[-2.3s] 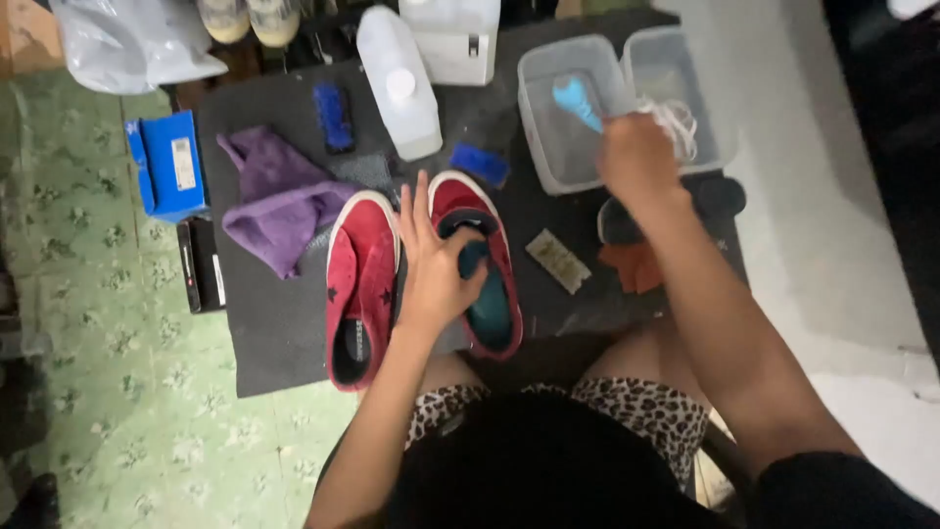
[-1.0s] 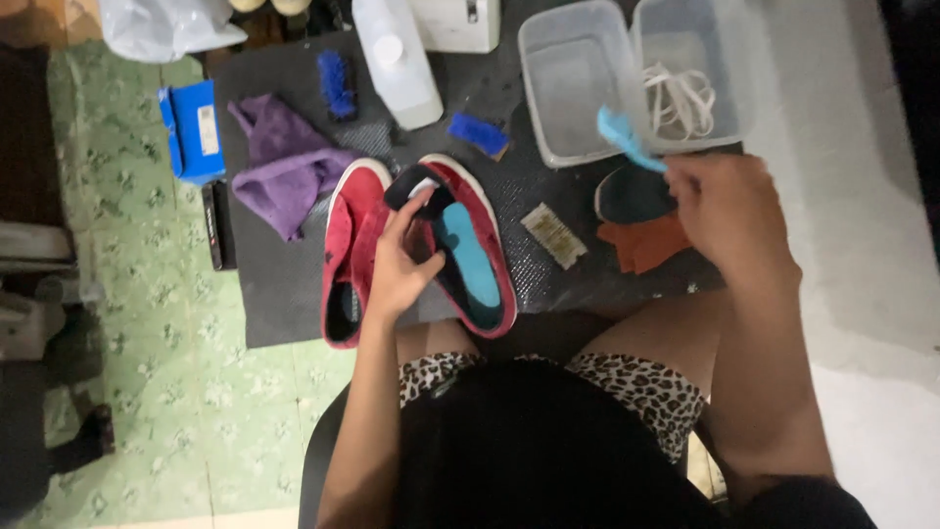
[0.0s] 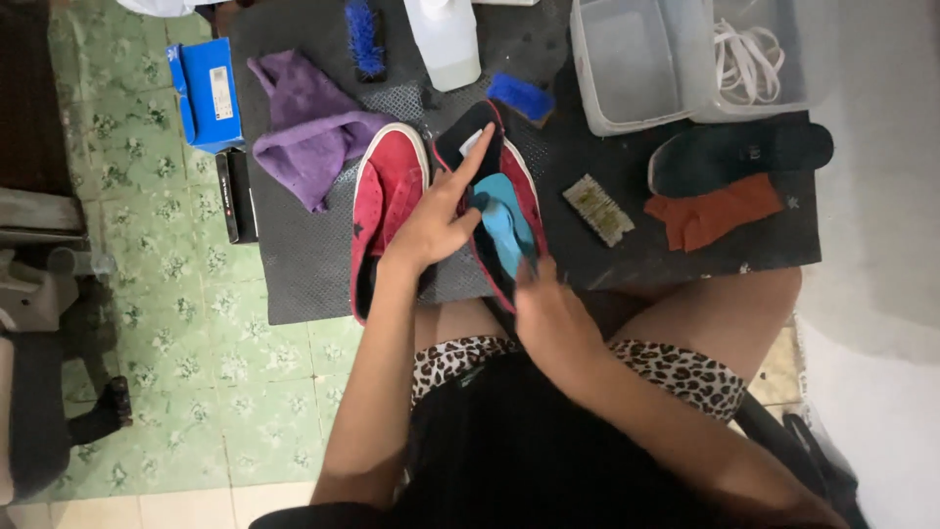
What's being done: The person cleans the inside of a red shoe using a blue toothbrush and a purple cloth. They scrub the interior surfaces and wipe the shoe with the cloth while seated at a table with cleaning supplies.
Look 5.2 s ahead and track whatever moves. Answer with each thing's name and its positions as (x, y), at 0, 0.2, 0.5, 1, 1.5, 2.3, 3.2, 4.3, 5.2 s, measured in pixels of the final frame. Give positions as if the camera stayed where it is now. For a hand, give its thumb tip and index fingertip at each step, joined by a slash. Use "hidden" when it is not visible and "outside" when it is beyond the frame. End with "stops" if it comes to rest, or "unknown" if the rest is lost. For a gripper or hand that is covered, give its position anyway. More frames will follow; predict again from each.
light blue long-handled brush: (517, 259) (511, 257) (516, 264) (521, 239) (513, 249) (496, 214) (507, 218) (522, 238) (529, 233)
left hand: (480, 211)/(497, 124) (477, 206)/(493, 127) (476, 208)/(486, 124) (483, 200)/(447, 120) (462, 152)/(442, 134) (487, 205)/(505, 172) (494, 193)/(494, 181) (459, 202)/(488, 175) (473, 189)/(493, 171)
right hand: (531, 296)/(523, 269) (510, 306)/(515, 285) (518, 309)/(519, 288) (555, 303)/(535, 254) (532, 308)/(522, 273) (513, 269)/(503, 229) (530, 258)/(514, 227) (543, 282)/(532, 266) (544, 275)/(532, 243)

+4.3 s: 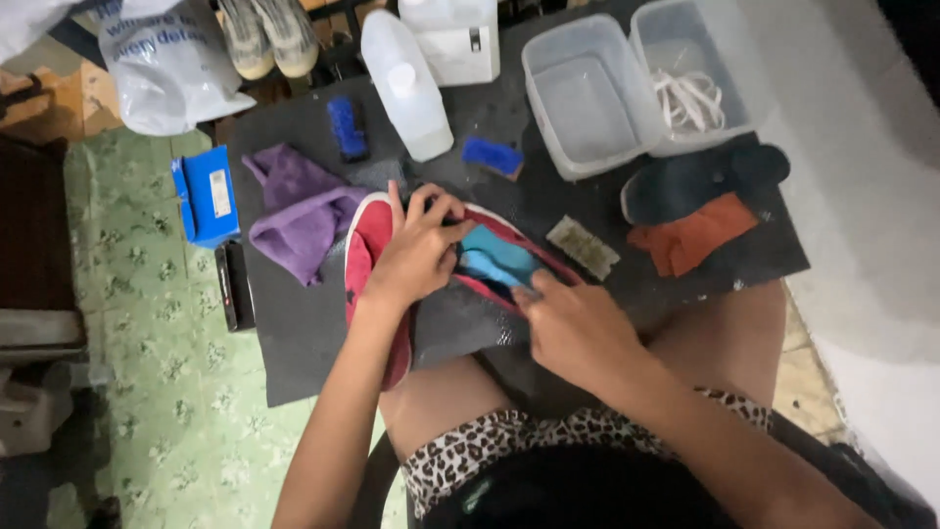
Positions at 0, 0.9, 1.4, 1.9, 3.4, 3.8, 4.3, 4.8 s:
light blue long-handled brush: (511, 281) (517, 274) (516, 271) (572, 294) (599, 313) (609, 337) (610, 329) (650, 281)
left hand: (447, 257)/(471, 228) (459, 243)/(475, 224) (451, 231)/(476, 219) (455, 231)/(480, 222) (519, 278)/(518, 245) (531, 307)/(535, 282) (533, 326)/(534, 298) (547, 230)/(549, 233)
right hand: (539, 320)/(526, 307) (539, 313)/(522, 283) (544, 310)/(524, 273) (635, 325)/(612, 315) (656, 328)/(631, 304) (657, 350)/(641, 324) (656, 351)/(651, 323) (692, 317)/(694, 298)

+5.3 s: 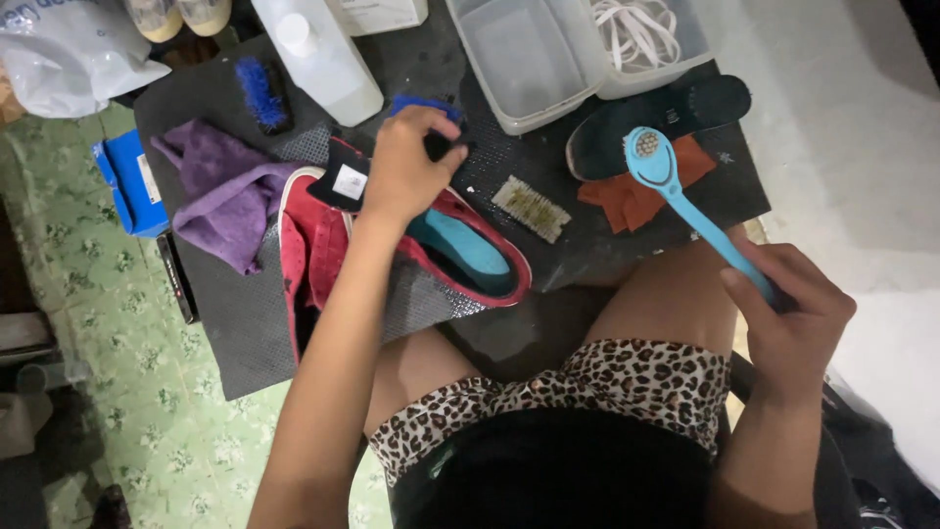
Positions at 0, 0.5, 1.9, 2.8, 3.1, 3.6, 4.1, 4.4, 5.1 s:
light blue long-handled brush: (702, 225) (462, 262) (439, 233) (476, 245) (468, 248) (526, 242) (504, 244) (513, 247) (484, 248)
red sneaker with teal interior: (445, 238) (433, 233) (445, 233) (484, 244) (490, 243) (486, 241) (481, 242) (481, 243) (467, 240)
left hand: (460, 148)/(457, 137) (408, 237)/(395, 218) (410, 274)/(408, 179) (461, 257)/(457, 242) (439, 262)/(448, 221) (439, 263)/(448, 212) (439, 264)/(447, 214) (443, 266)/(446, 219) (445, 271)/(440, 214)
right hand: (724, 267)/(740, 237) (497, 295)/(469, 273) (479, 261)/(455, 235) (517, 265)/(490, 245) (516, 273)/(490, 257) (565, 282)/(541, 253) (548, 273)/(513, 241) (541, 282)/(535, 262) (518, 264)/(499, 264)

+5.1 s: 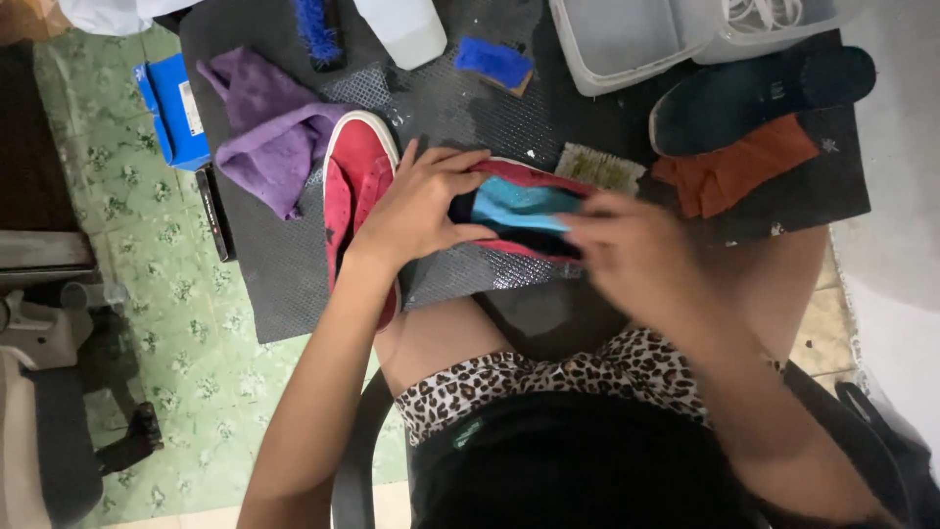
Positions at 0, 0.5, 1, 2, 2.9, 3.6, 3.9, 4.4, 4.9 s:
light blue long-handled brush: (543, 222) (535, 228) (579, 225) (565, 237) (607, 196) (574, 195) (591, 195) (551, 208) (622, 204)
left hand: (496, 242)/(496, 179) (496, 239)/(494, 182) (497, 236)/(498, 182) (494, 241)/(490, 183) (494, 245)/(478, 189) (487, 238)/(477, 192) (488, 237)/(478, 188) (487, 239)/(478, 190) (492, 236)/(479, 196)
right hand: (579, 244)/(557, 241) (575, 240)/(566, 251) (613, 241)/(600, 217) (612, 254)/(591, 241) (652, 207)/(634, 196) (614, 209)/(606, 201) (632, 209)/(616, 206) (596, 232)/(585, 233) (687, 204)/(660, 192)

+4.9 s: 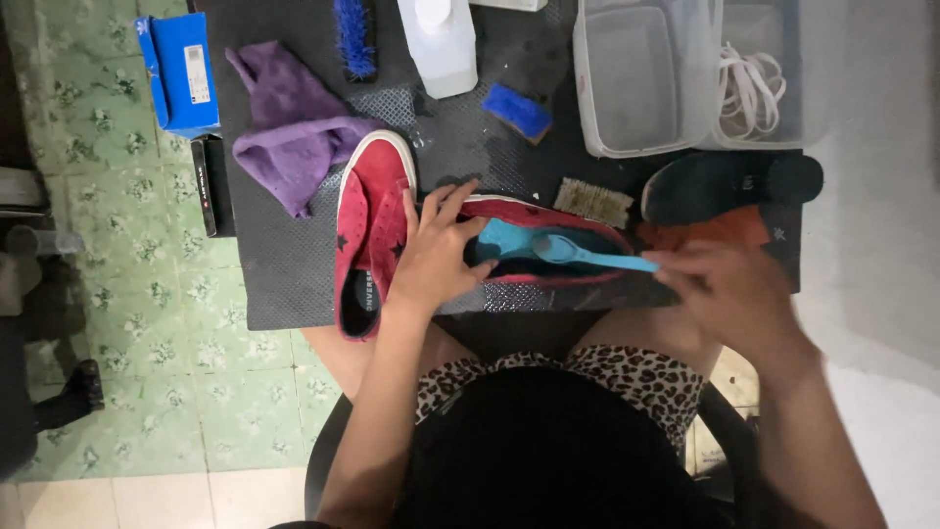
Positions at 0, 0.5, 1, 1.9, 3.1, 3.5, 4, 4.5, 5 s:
light blue long-handled brush: (608, 260) (618, 257) (620, 254) (620, 252) (526, 266) (589, 262) (585, 251) (533, 261) (604, 254)
left hand: (491, 267)/(484, 229) (491, 266)/(498, 235) (532, 262)/(514, 266) (504, 263)/(507, 258) (471, 278)/(491, 212) (495, 300)/(491, 212) (497, 294)/(493, 209) (491, 294)/(497, 206) (499, 293)/(498, 208)
right hand: (662, 272)/(641, 256) (672, 277)/(659, 254) (666, 268)/(657, 248) (660, 267)/(651, 254) (560, 276)/(556, 274) (646, 276)/(621, 249) (644, 240)/(645, 243) (581, 254)/(587, 244) (686, 254)/(677, 252)

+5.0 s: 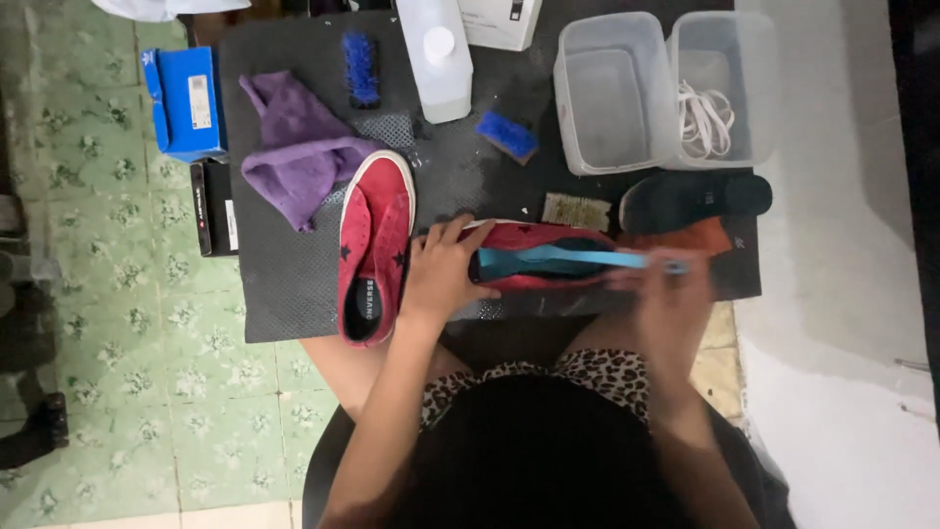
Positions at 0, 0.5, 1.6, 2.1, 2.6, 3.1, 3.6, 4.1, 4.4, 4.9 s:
light blue long-handled brush: (590, 257) (611, 252) (661, 139) (651, 140) (686, 125) (738, 112) (649, 177) (640, 170) (640, 158) (644, 134)
left hand: (494, 300)/(492, 222) (491, 300)/(488, 223) (500, 299)/(487, 228) (501, 304)/(488, 232) (498, 306)/(488, 231) (507, 278)/(487, 228) stops
right hand: (662, 255)/(654, 254) (643, 247)/(642, 255) (684, 182)/(678, 176) (652, 163)/(660, 140) (720, 156)/(719, 133) (768, 158)/(778, 130) (677, 195)/(673, 187) (675, 192)/(665, 186) (673, 182)/(672, 174) (679, 167)/(675, 165)

